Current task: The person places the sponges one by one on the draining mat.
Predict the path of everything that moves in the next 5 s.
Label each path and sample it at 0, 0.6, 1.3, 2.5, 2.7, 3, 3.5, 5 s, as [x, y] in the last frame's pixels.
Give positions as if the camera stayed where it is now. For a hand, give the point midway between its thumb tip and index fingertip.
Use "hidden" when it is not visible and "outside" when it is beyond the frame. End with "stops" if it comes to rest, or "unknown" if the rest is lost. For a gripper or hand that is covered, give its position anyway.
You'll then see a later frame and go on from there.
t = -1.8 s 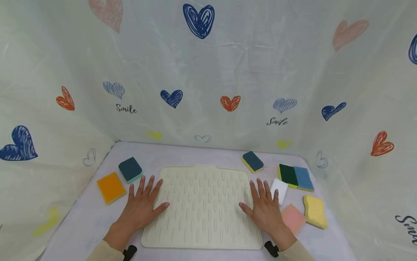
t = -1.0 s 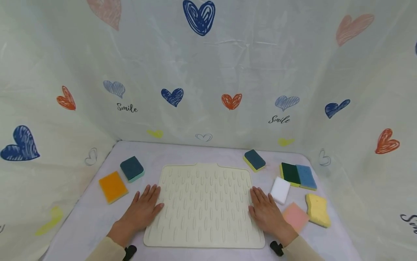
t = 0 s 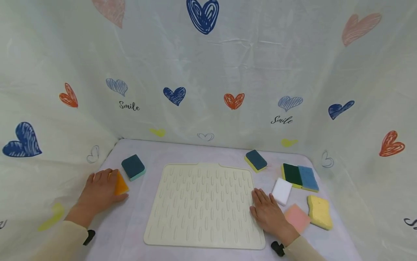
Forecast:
orange sponge: [119, 184] [117, 183] [117, 182] [117, 179] [118, 175] [127, 170] [143, 169] [171, 180]
left hand: [117, 186] [110, 187] [109, 186] [108, 182] [110, 178] [119, 172] [136, 171] [167, 181]

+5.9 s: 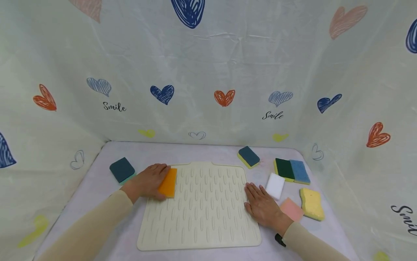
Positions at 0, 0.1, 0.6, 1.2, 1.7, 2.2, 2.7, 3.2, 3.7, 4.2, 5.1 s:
dark teal and mint sponge: [123, 170] [123, 170] [123, 170] [123, 170] [123, 170] [123, 170] [126, 169] [127, 168] [129, 164] [131, 159] [150, 158]
left hand: [164, 184] [164, 184] [165, 183] [165, 183] [161, 172] [127, 167] [121, 170] [120, 173] [122, 167] [123, 161] [141, 159]

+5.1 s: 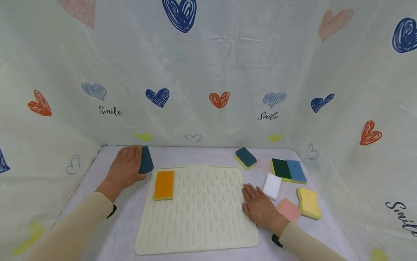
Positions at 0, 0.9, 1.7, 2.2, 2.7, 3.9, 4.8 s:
dark teal and mint sponge: [145, 160] [167, 166] [186, 177] [189, 182] stops
left hand: [138, 163] [163, 167] [184, 178] [187, 183] [189, 186] [190, 184] [143, 181]

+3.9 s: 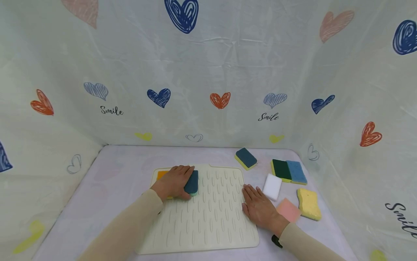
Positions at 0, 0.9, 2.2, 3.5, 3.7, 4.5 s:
left hand: [190, 183] [144, 181] unknown

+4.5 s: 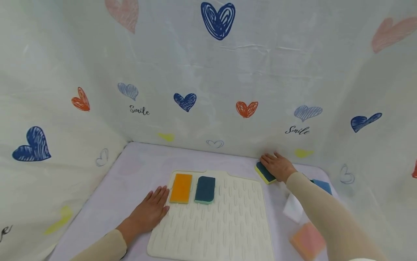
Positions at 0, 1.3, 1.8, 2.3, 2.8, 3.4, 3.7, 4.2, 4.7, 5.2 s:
dark teal and yellow sponge: [265, 172] [264, 165] [265, 161] [262, 160] [254, 163] [243, 174] [236, 182] [230, 189] stops
right hand: [268, 168] [267, 165] [268, 162] [265, 161] [258, 164] [245, 175] [237, 183] [230, 189] stops

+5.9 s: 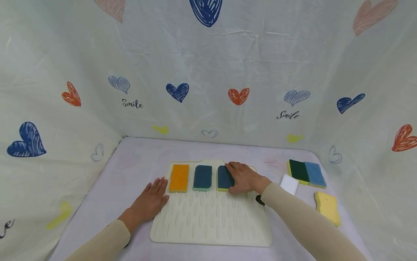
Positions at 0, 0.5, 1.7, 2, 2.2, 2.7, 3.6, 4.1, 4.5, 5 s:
yellow wavy sponge: [328, 208] [328, 208] [328, 208] [328, 208] [328, 208] [328, 208] [326, 203] [327, 197] [325, 189] [306, 178]
right hand: [226, 178] [227, 178] [299, 196] [303, 201] [306, 205] [329, 209] [326, 205] [327, 199] [325, 190] [304, 177]

